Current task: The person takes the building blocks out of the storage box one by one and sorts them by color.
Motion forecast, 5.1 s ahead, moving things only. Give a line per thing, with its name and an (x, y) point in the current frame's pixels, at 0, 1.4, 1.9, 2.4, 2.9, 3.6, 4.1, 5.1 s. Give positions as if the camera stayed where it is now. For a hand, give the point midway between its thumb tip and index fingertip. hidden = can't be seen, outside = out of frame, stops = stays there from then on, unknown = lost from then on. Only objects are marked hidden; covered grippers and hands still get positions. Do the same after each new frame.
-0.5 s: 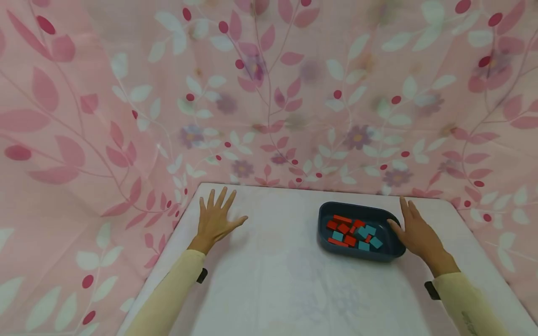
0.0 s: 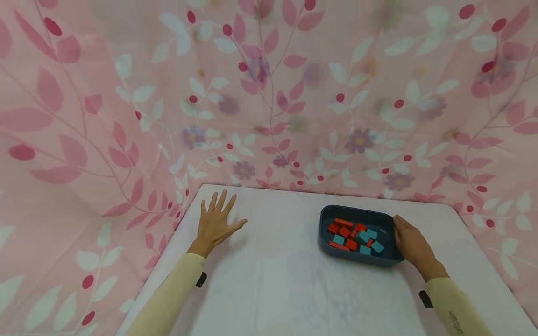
right hand: (394, 225) (389, 212) (398, 223) (400, 229) stops

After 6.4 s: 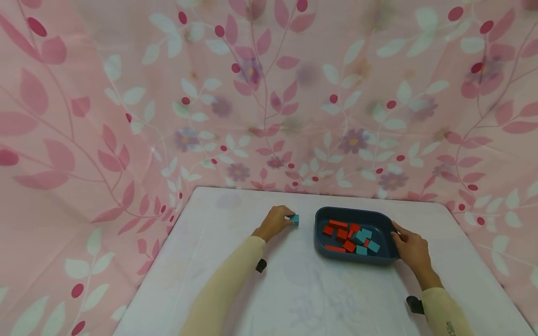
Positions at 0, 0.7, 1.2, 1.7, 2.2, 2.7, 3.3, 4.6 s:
teal cube block: (361, 237) (361, 237) (361, 237) (361, 237) (361, 237) (362, 238) (359, 232) (286, 210)
left hand: (293, 220) (292, 224) (304, 215) (345, 218) (364, 237) (363, 239) (359, 231) (284, 208)

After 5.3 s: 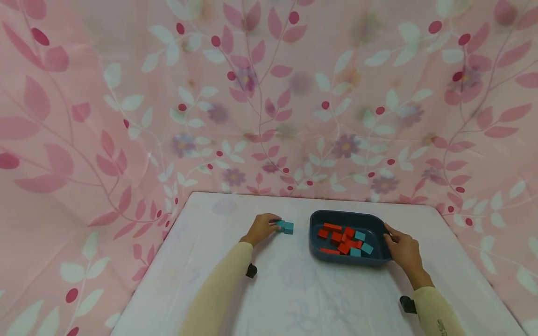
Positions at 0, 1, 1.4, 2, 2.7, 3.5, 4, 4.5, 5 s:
teal cube block: (356, 252) (356, 252) (356, 252) (356, 252) (356, 252) (348, 239) (305, 213) (273, 219) (272, 225)
left hand: (280, 224) (287, 226) (287, 225) (325, 222) (356, 254) (346, 241) (303, 214) (271, 219) (268, 225)

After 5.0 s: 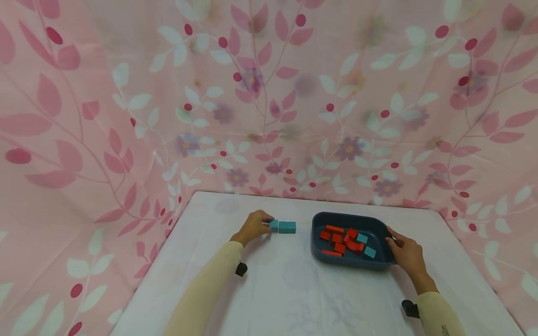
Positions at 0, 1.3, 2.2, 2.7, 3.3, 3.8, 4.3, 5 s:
left hand: (271, 225) (282, 227) (293, 224) (333, 225) (375, 248) (370, 260) (365, 259) (365, 248)

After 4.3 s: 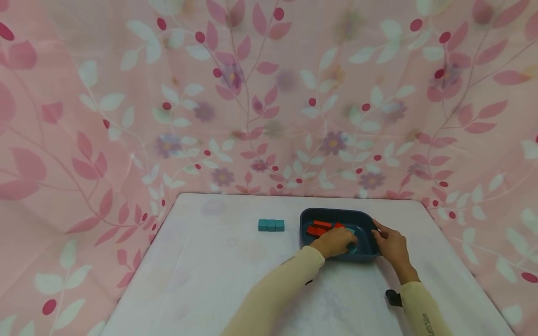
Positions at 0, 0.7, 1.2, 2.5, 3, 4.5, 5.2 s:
teal cube block: (351, 245) (350, 240) (327, 223) (256, 218) (255, 223) stops
left hand: (352, 253) (352, 242) (328, 223) (256, 216) (253, 221) (262, 221) (318, 211)

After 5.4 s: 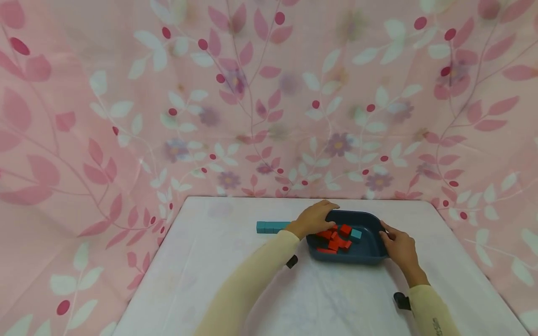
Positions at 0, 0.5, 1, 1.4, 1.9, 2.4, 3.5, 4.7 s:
teal cube block: (356, 234) (356, 234) (358, 233) (354, 247) (352, 246) (350, 242) (325, 226) (253, 219)
left hand: (336, 217) (354, 234) (359, 241) (355, 249) (354, 249) (353, 247) (327, 226) (252, 219)

